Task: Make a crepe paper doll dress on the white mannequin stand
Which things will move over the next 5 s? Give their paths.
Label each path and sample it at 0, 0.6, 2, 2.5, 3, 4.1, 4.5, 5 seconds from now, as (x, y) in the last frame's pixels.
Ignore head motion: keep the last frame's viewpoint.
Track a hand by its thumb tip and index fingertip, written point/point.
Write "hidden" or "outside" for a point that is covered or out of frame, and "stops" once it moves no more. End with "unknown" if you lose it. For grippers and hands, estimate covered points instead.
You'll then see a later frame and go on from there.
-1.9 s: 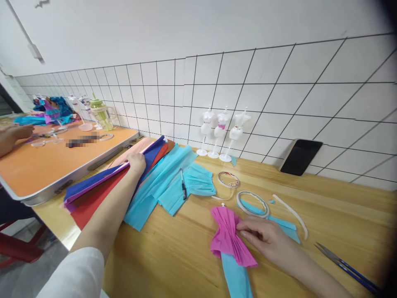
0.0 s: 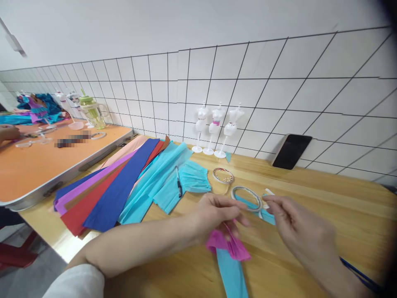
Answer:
mannequin in pink and blue paper dress: (228, 248) (226, 239) stops
large peach crepe paper sheet: (124, 151) (124, 151) (124, 151) (124, 151) (125, 147) (110, 172) (104, 172) (96, 173)
dark blue crepe paper strip: (121, 185) (121, 185) (105, 187) (120, 183) (116, 188) (116, 188) (116, 188) (119, 192)
turquoise crepe paper sheet: (148, 179) (149, 177) (126, 172) (136, 184) stops
white tape backing strip: (269, 192) (269, 192) hidden (300, 205) stops
left hand: (241, 205)/(246, 207) (162, 170)/(159, 170) (141, 152)/(136, 155) (137, 155)/(134, 154) (124, 152)/(120, 149) (132, 163)/(130, 159) unknown
right hand: (272, 206)/(264, 202) (296, 195)/(291, 195) unknown

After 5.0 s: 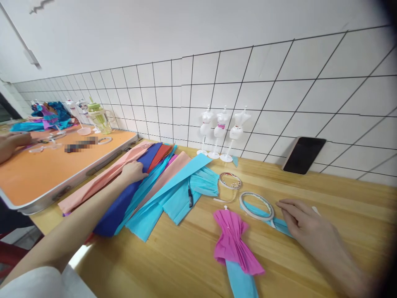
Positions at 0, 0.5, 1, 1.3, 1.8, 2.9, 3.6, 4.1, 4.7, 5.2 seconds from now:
mannequin in pink and blue paper dress: (236, 250) (236, 250) (236, 250) (236, 250) (236, 250) (236, 250) (237, 251) (243, 242) (241, 239) (241, 239)
large peach crepe paper sheet: (102, 178) (102, 178) (135, 154) (103, 177) stops
dark blue crepe paper strip: (124, 199) (137, 159) (143, 158) (143, 158) (101, 195) (114, 188) stops
red crepe paper strip: (158, 157) (158, 157) (158, 157) (121, 197) (124, 171) (123, 198) stops
turquoise crepe paper sheet: (146, 187) (146, 187) (146, 187) (146, 187) (146, 187) (146, 187) (146, 187) (146, 187) (137, 187) (146, 168)
left hand: (148, 173)/(142, 172) (133, 165)/(131, 163) (129, 165)/(134, 165) (145, 177)/(143, 174) (136, 159)/(130, 164) (155, 169)/(155, 171) (228, 232)/(223, 229) (228, 221)/(234, 219) (164, 174)/(160, 171) (151, 162)/(149, 160)

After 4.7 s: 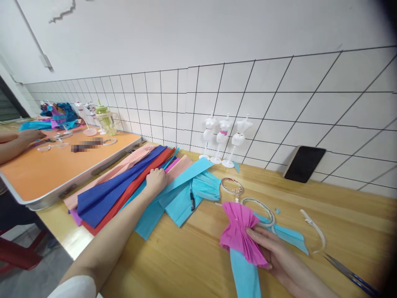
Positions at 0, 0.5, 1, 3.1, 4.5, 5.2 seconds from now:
turquoise crepe paper sheet: (141, 187) (150, 169) (140, 170) (161, 154) (147, 180) (143, 191)
left hand: (167, 176)/(163, 173) (155, 164)/(152, 162) (147, 155)/(145, 154) (172, 144)/(170, 142) (165, 142)/(163, 139) (163, 158)/(163, 154)
right hand: (243, 228)/(242, 233) (241, 228)/(242, 235) (241, 227)/(240, 233) (240, 226)/(236, 232) (239, 228)/(236, 235) (235, 227)/(236, 239)

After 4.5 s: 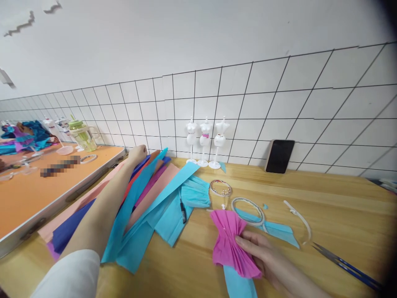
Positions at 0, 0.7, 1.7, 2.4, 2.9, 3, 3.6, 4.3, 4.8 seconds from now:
mannequin in pink and blue paper dress: (233, 250) (231, 257) (230, 256) (232, 260) (227, 254) (226, 256) (232, 261) stops
folded peach crepe paper strip: (155, 192) (155, 192) (154, 191) (146, 190) (136, 124) (160, 153) (233, 269) outside outside
turquoise crepe paper sheet: (133, 197) (129, 212) (124, 218) stops
left hand: (149, 152)/(147, 150) (149, 169)/(149, 165) (163, 181)/(161, 178) (150, 166)/(152, 168) (136, 129)/(136, 133) (158, 142)/(158, 144) (248, 243)/(234, 238) (219, 294)/(207, 292) outside
right hand: (232, 237)/(230, 245) (227, 237)/(231, 249) (227, 237)/(229, 248) (227, 239)/(231, 250) (221, 237)/(231, 252) (220, 237)/(235, 256) (257, 237)/(246, 234) outside outside/(300, 290)

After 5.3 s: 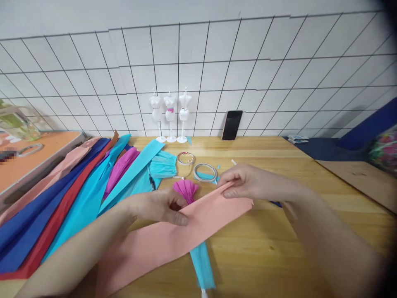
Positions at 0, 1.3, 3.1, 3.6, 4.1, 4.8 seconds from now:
folded peach crepe paper strip: (177, 232) (177, 242) (91, 193) stops
large peach crepe paper sheet: (53, 176) (53, 176) (60, 161) (116, 174) (160, 221) (183, 190)
left hand: (190, 224)/(172, 221) (191, 203)/(194, 221) (58, 139)/(56, 138) (108, 151)/(116, 147) (143, 223)/(143, 224) (134, 231)/(143, 222)
right hand: (223, 194)/(224, 200) (181, 195)/(191, 209) (182, 217)/(184, 228) (179, 191)/(166, 186) (166, 169)/(150, 183) (192, 153)/(191, 139)

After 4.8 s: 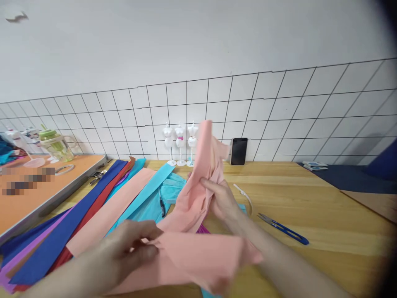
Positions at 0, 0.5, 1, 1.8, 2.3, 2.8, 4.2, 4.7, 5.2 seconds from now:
large peach crepe paper sheet: (192, 211) (159, 199) (135, 213) (89, 218) (78, 219) (68, 219) (238, 191) (214, 197) (205, 197)
pale peach crepe paper strip: hidden hidden hidden hidden hidden (107, 172) (107, 172) (88, 193) (23, 207)
left hand: (151, 245)/(157, 239) (162, 195)/(157, 197) (135, 201)/(127, 200) (96, 191)/(91, 192) unknown
right hand: (200, 178)/(199, 166) (184, 149)/(180, 142) (191, 158)/(192, 150) (184, 168)/(177, 162) (189, 191)/(183, 184) (198, 195)/(196, 194) (248, 172)/(252, 168) (226, 180)/(230, 175) (220, 183)/(222, 178)

